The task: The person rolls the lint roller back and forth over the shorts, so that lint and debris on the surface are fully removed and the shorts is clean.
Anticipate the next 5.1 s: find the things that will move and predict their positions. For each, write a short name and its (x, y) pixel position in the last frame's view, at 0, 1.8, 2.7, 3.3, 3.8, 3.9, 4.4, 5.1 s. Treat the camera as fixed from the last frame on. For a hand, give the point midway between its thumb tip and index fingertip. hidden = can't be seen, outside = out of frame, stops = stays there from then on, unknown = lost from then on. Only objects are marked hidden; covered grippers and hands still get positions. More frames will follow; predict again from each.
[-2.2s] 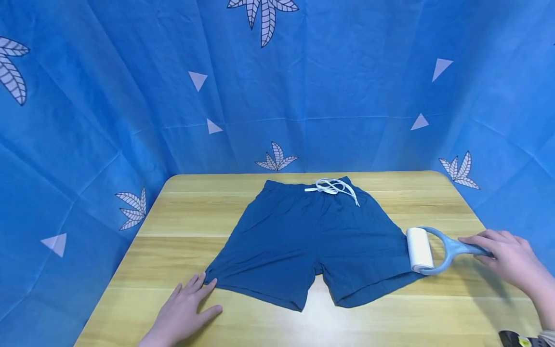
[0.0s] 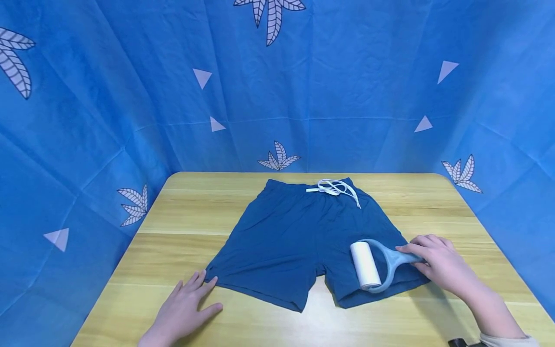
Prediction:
blue lint roller with white roll: (384, 261) (483, 268) (448, 218) (435, 197) (436, 192) (437, 193) stops
right hand: (405, 256) (509, 272) (470, 231) (454, 210) (450, 205) stops

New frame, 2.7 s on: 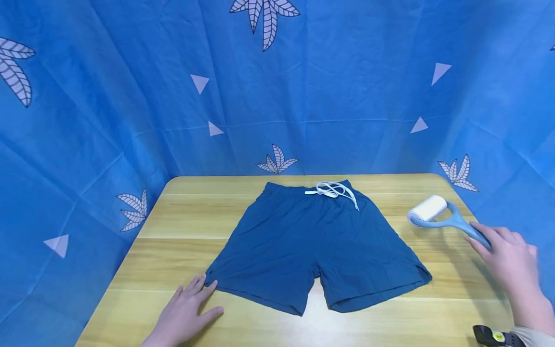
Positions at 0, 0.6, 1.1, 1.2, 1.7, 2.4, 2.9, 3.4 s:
blue lint roller with white roll: (445, 217) (432, 196) (432, 192) (433, 193) (437, 195) stops
right hand: (467, 230) (450, 209) (447, 205) (447, 204) (448, 206) (448, 205) (457, 190) unknown

